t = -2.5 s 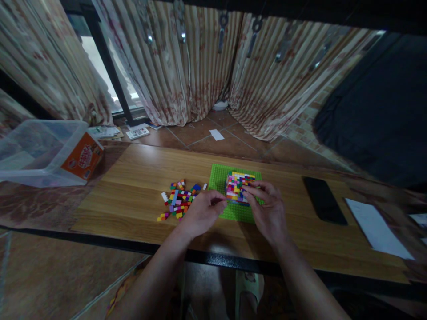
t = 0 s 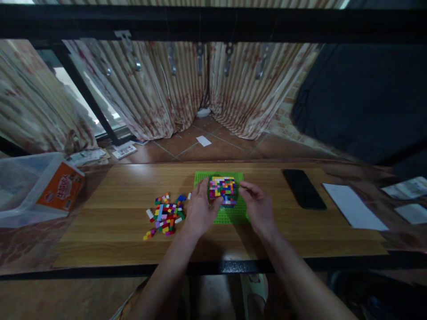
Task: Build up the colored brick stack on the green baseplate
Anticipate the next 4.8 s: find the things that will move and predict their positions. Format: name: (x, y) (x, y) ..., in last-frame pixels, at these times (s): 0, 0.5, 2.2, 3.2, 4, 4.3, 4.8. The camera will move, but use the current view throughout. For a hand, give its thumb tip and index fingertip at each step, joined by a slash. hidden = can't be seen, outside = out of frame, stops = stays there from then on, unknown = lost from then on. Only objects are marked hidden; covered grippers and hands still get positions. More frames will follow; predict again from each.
left hand: (220, 197)/(209, 178) (216, 185)/(208, 175) unknown
right hand: (240, 188)/(239, 184) (296, 184)/(315, 180) (292, 201)/(313, 195) (328, 186)/(323, 192) (384, 189)/(377, 194) (359, 183)/(345, 188) (229, 258)/(224, 263)

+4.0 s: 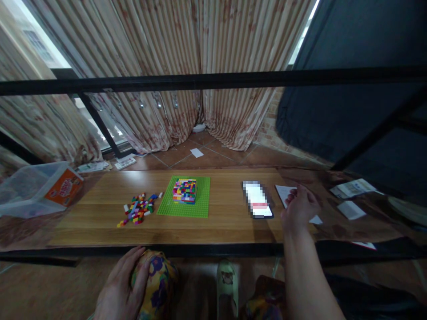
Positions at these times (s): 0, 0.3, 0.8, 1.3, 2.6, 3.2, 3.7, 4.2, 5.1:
small white brick: (161, 195) (161, 195) (161, 195) (161, 195) hidden (184, 189) (194, 188) (184, 194) hidden
left hand: (147, 264)/(146, 252) (149, 265)/(148, 253) (153, 274)/(156, 258) (157, 276)/(161, 260) (126, 221)/(129, 212) (167, 191)/(166, 180) (181, 193)/(181, 179) stops
right hand: (299, 186)/(297, 191) (273, 181)/(268, 186) (166, 233)/(165, 239) (154, 220)/(151, 226) (159, 200)/(155, 202) (186, 191)/(182, 188) (197, 188)/(193, 187) (187, 194)/(183, 192) (187, 194)/(184, 194)

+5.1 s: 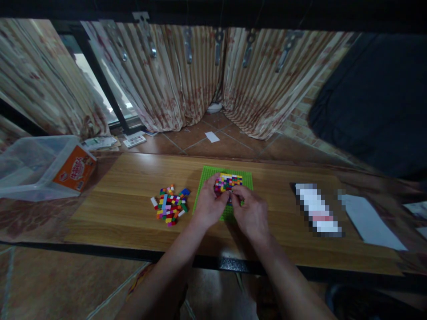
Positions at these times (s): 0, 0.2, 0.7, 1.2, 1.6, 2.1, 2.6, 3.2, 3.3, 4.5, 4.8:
left hand: (226, 192)/(220, 174) (227, 192)/(220, 174) (227, 192)/(221, 174) (217, 183)/(217, 176) (219, 186)/(221, 182) (222, 188)/(223, 183) (221, 184)/(221, 184) (143, 169)/(146, 168) (143, 169)/(145, 168) (203, 179)/(202, 178) (211, 184)/(213, 185)
right hand: (235, 194)/(228, 193) (235, 195)/(229, 193) (234, 195)/(229, 194) (249, 185)/(247, 184) (244, 184)/(240, 184) (233, 187)/(240, 183) (240, 186)/(246, 181) (182, 216)/(177, 215) (182, 215)/(177, 216) (245, 197)/(240, 195) (243, 196)/(236, 194)

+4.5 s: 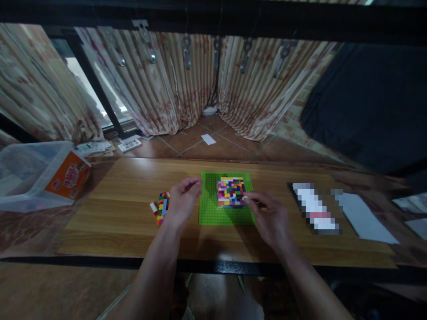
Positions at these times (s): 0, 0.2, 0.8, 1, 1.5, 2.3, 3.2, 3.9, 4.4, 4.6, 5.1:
left hand: (204, 183)/(203, 182) (212, 188)/(213, 188) (217, 191)/(220, 192) (217, 192)/(220, 192) (216, 192)/(220, 192) (219, 194)/(222, 194) (221, 190)/(219, 188) (225, 191)/(218, 179) stops
right hand: (246, 199)/(241, 197) (244, 198)/(237, 196) (241, 196)/(235, 195) (241, 196)/(236, 196) (246, 188)/(247, 187) (238, 190)/(240, 186) (234, 187)/(237, 185) (236, 187)/(238, 185) (233, 188)/(238, 189) stops

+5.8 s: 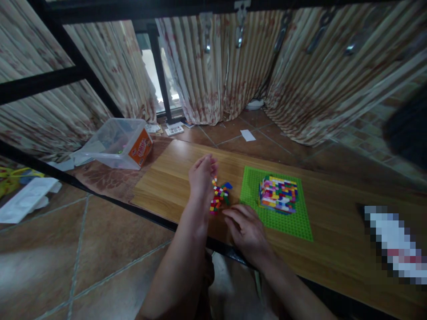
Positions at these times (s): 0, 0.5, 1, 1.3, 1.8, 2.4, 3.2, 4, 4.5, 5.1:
small red brick: hidden hidden hidden hidden hidden hidden hidden hidden (225, 211) (283, 201)
left hand: (211, 157)/(211, 157) (191, 157)/(191, 153) (184, 156)/(184, 153) (184, 156)/(184, 153) (185, 156)/(184, 153) (198, 156)/(198, 154) (213, 159)/(213, 158) (212, 159)/(211, 158) (217, 160)/(214, 158) (231, 163)/(227, 162)
right hand: (227, 217)/(221, 215) (213, 213)/(209, 212) (211, 213)/(206, 206) (219, 209)/(214, 207) (210, 211)/(206, 208) (237, 210)/(233, 212) (232, 213)/(229, 215) (229, 211)/(226, 212) (229, 212)/(225, 215) (289, 203)/(283, 202)

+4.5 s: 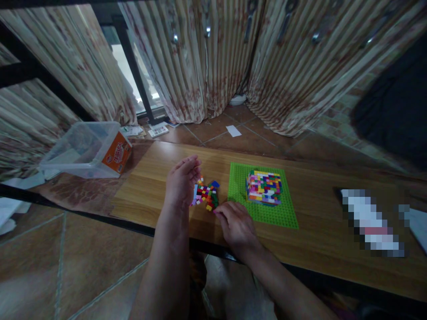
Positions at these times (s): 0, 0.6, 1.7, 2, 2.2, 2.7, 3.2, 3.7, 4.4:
small red brick: (214, 212) (269, 195) (278, 192) (278, 192) (274, 223) (274, 223) (274, 223) (274, 223) hidden
left hand: (199, 160)/(197, 159) (214, 162)/(210, 162) (252, 181)/(251, 181) (253, 184)/(254, 184) (253, 184)/(255, 184) (248, 183)/(250, 183) (244, 180)/(246, 180) (215, 163)/(212, 163) (207, 162)/(205, 162)
right hand: (218, 212)/(214, 216) (274, 196)/(268, 195) (282, 193)/(279, 186) (283, 191)/(282, 187) (284, 191)/(282, 188) (275, 228)/(273, 229) (267, 229)/(264, 230) (237, 215)/(231, 216) (218, 207)/(214, 207)

